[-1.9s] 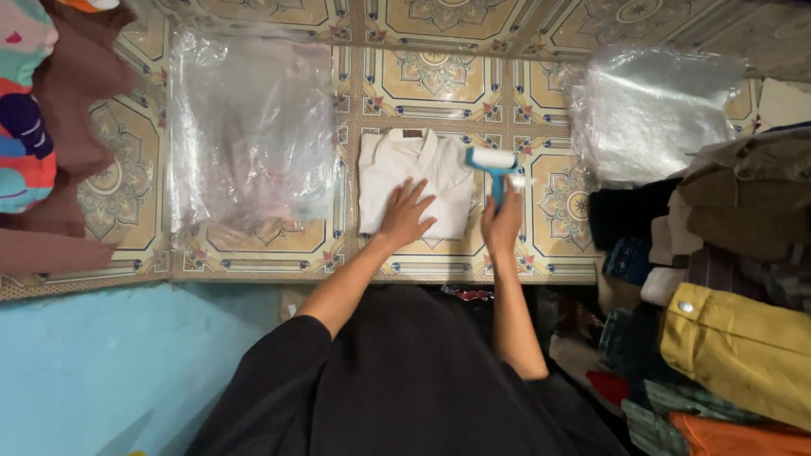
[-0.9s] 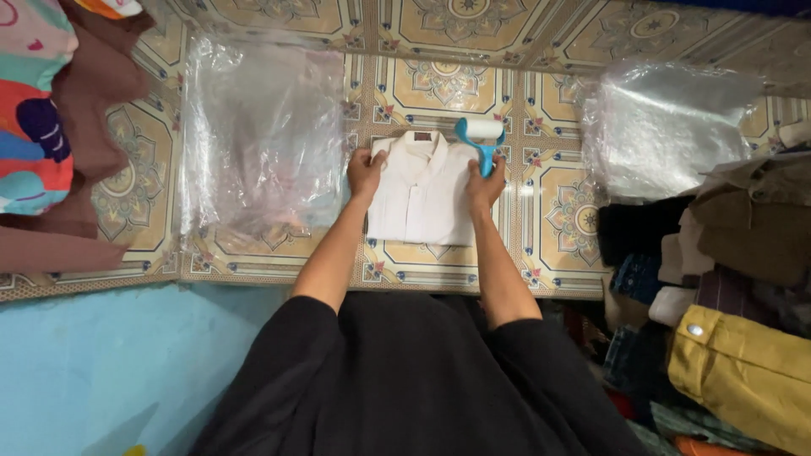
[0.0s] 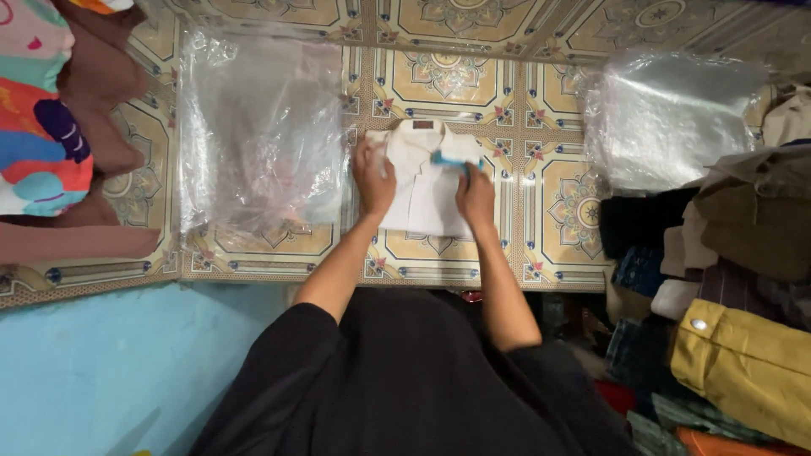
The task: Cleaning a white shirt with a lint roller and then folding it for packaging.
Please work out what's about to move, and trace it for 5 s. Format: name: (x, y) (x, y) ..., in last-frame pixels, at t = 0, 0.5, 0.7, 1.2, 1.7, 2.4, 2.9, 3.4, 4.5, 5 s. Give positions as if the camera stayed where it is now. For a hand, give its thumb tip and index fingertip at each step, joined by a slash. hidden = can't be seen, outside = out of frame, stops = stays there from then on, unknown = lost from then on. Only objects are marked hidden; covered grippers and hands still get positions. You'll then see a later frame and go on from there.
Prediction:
blue lint roller: (459, 162) (422, 180) (419, 133) (385, 146) (446, 219) (510, 167) (514, 174) stops
clear plastic bag: hidden hidden hidden hidden hidden hidden hidden hidden (259, 137) (285, 147)
left hand: (390, 160)/(388, 147) (420, 237)/(426, 225) (417, 237)/(432, 219) (409, 233)/(418, 226) (350, 205)/(360, 204) (402, 235)/(421, 212) (406, 222)/(425, 202) (351, 223)/(361, 213) (254, 198)/(246, 181) (295, 176)/(299, 169)
right hand: (460, 176)/(464, 162) (421, 197)/(423, 175) (415, 154)/(417, 134) (382, 171)/(383, 146) (465, 237)/(448, 219) (494, 194)/(514, 172) (417, 219)/(424, 190) (415, 220)/(421, 188) (275, 172)/(262, 169) (340, 145)/(316, 142)

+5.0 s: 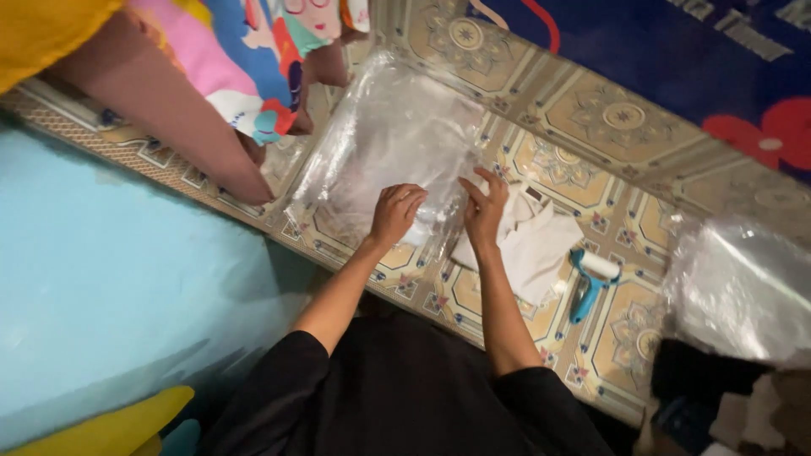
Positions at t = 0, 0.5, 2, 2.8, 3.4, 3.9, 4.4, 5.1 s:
folded white shirt: (523, 243) (523, 243) (542, 243) (535, 249) (553, 251) (537, 213) (543, 233) (547, 229)
clear plastic bag: (428, 175) (491, 217) (482, 212) (516, 248) (530, 252) (528, 231) (525, 238) (520, 236)
left hand: (422, 200)/(427, 196) (466, 243)/(480, 224) (466, 204)/(456, 198) (516, 196)/(518, 192) (523, 234)/(543, 226) (550, 287)/(559, 286) (487, 259)/(502, 227) (472, 266)/(496, 267)
right hand: (474, 193)/(459, 182) (524, 258)/(534, 250) (511, 264)/(555, 239) (540, 276)/(551, 247) (534, 269)/(544, 244) (511, 233)/(543, 218) (497, 273)/(508, 245) (505, 263)/(524, 239)

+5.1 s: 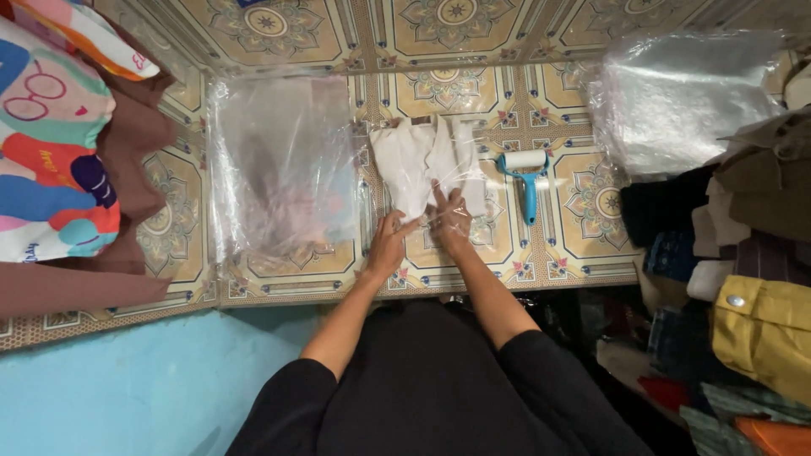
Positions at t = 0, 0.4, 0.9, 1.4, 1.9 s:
folded white shirt: (426, 167) (409, 165) (409, 165) (423, 192) (425, 194)
clear plastic bag: (427, 181) (418, 173) (417, 184) (425, 199) (426, 200)
left hand: (399, 234)/(420, 222) (399, 217)/(401, 203) (411, 243)/(414, 209) (391, 240)/(378, 230) (384, 233)/(378, 230)
right hand: (429, 212)/(433, 181) (438, 228)/(434, 229) (454, 219)/(452, 197) (475, 220)/(481, 213) (467, 221)/(482, 214)

